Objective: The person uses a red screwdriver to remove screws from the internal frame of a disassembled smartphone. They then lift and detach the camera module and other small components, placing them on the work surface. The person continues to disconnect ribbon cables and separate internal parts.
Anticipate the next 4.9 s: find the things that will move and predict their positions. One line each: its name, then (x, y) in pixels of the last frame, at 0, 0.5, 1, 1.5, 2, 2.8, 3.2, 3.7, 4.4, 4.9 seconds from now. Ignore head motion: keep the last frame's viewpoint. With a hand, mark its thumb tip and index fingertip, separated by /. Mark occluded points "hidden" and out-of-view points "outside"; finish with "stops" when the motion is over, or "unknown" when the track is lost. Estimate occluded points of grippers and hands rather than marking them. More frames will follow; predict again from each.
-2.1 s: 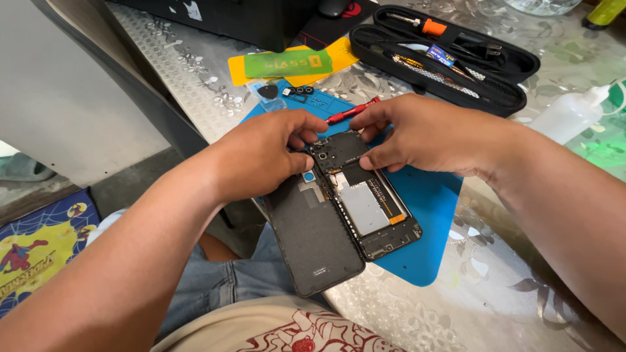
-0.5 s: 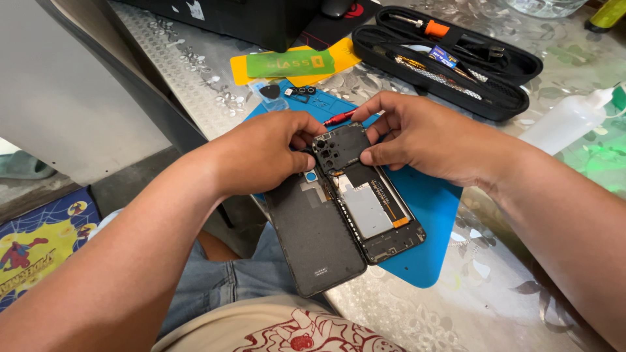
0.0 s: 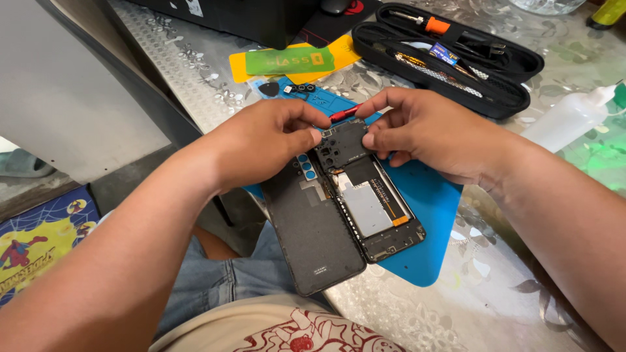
black plastic motherboard cover: (344, 145) (346, 134) (351, 112) (344, 102) (327, 105) (277, 88) (248, 91) (258, 97) stops
left hand: (316, 139)/(326, 132) (323, 129)/(334, 124) (321, 114)/(328, 102) (311, 100)/(318, 97) (307, 102)/(302, 83) (256, 74)/(258, 63) (233, 69)/(238, 57) (254, 74)/(252, 62) (303, 142)/(301, 123) (321, 164)/(316, 136)
right hand: (367, 142)/(355, 121) (374, 126)/(364, 113) (379, 115)/(371, 104) (369, 117)/(364, 103) (369, 137)/(350, 122) (376, 120)/(361, 109) (377, 120)/(364, 110) (377, 124)/(360, 116) (366, 144)/(358, 140) (371, 170)/(352, 165)

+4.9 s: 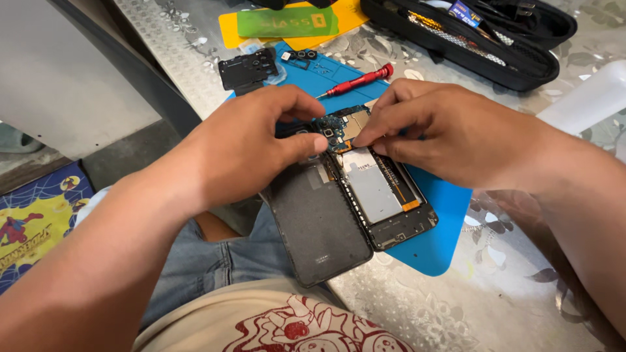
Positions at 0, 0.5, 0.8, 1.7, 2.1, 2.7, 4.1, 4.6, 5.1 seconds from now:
left hand: (323, 145)/(317, 114) (328, 166)/(332, 155) (335, 159)/(330, 148) (329, 152)/(323, 147) (326, 150)/(319, 144) (315, 134)/(314, 108) (314, 123)/(321, 103) (316, 119)/(325, 94) (316, 115)/(331, 93)
right hand: (378, 151)/(356, 146) (380, 154)/(352, 146) (381, 152)/(357, 139) (380, 150)/(359, 137) (379, 151)/(359, 138) (385, 149)/(369, 140) (414, 244)/(376, 135) (416, 245)/(372, 139) (387, 142)/(385, 88)

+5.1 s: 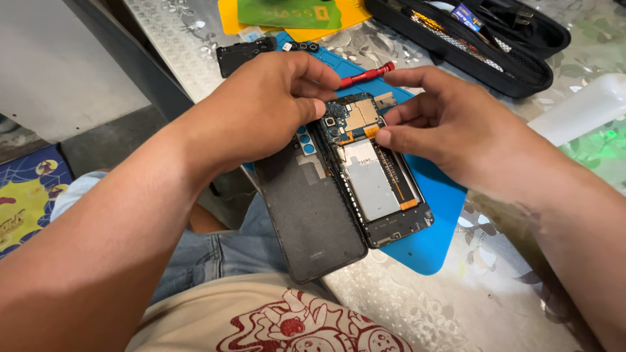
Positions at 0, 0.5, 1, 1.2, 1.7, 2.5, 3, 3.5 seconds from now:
opened smartphone body with battery: (375, 171) (375, 167) (376, 164) (378, 164) (381, 161) (393, 134) (394, 128) (383, 79)
dark phone back cover: (308, 203) (308, 203) (308, 203) (308, 203) (311, 187) (317, 158) (316, 135) (298, 87)
left hand: (320, 108)/(335, 88) (322, 106)/(334, 87) (306, 101)/(316, 82) (274, 115)/(271, 98) (285, 103)/(275, 95) (312, 72)/(324, 71) (317, 64)/(335, 67) outside
right hand: (389, 139)/(389, 85) (385, 128)/(375, 96) (392, 117)/(379, 86) (393, 120)/(380, 88) (392, 116)/(376, 94) (421, 89)/(407, 70) (428, 87)/(413, 68) (430, 34)/(414, 14)

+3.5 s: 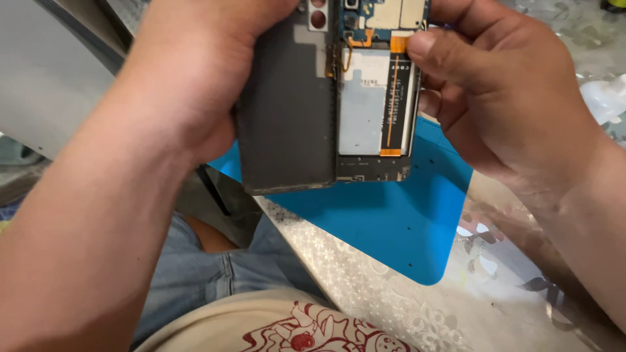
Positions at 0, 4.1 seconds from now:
dark phone back cover: (288, 93) (330, 89)
right hand: (423, 36)/(407, 17) (431, 45)/(412, 37)

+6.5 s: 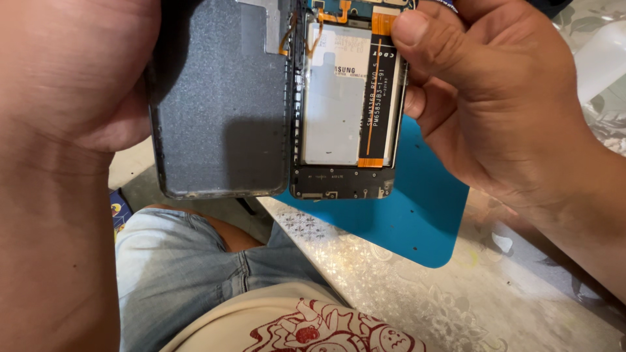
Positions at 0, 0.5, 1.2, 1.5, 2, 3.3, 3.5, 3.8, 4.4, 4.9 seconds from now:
opened smartphone body with battery: (351, 72) (349, 76) (345, 79) (355, 82) (427, 36) (427, 72) (421, 93) (397, 121) (382, 138) (372, 140)
dark phone back cover: (221, 75) (217, 77) (217, 80) (234, 90) (262, 78) (276, 142) (276, 152) (276, 163) (278, 174) (277, 175)
left hand: outside outside outside outside outside (277, 35)/(293, 0) (277, 48)/(292, 30) (275, 72)/(292, 56) (276, 91)/(283, 76) (280, 93)/(284, 72)
right hand: (417, 17)/(403, 33) (414, 20)/(402, 41) (412, 23)/(400, 34) (407, 37)/(395, 3) (423, 29)/(391, 1) (417, 53)/(394, 9) (411, 57)/(384, 8) (393, 72)/(371, 25) (378, 104)/(372, 60) (375, 102)/(376, 64)

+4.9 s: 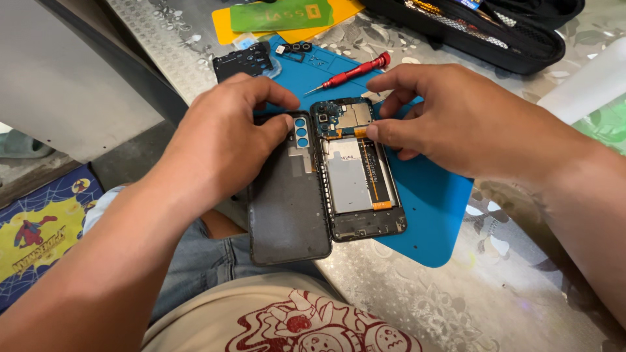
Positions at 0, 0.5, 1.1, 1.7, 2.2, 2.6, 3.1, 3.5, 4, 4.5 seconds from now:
left hand: (288, 122)/(291, 104) (311, 143)/(313, 128) (306, 143)/(300, 134) (304, 139)/(302, 127) (300, 121)/(299, 112) (308, 122)/(305, 111) (318, 133)/(322, 124) (318, 133)/(318, 119) (312, 132)/(315, 129) (306, 132)/(313, 128)
right hand: (364, 129)/(366, 93) (367, 131)/(365, 102) (369, 129)/(368, 102) (371, 129)/(371, 103) (372, 119)/(361, 94) (378, 118)/(363, 96) (389, 122)/(367, 94) (398, 132)/(379, 96) (404, 151)/(402, 105) (396, 133)/(398, 114)

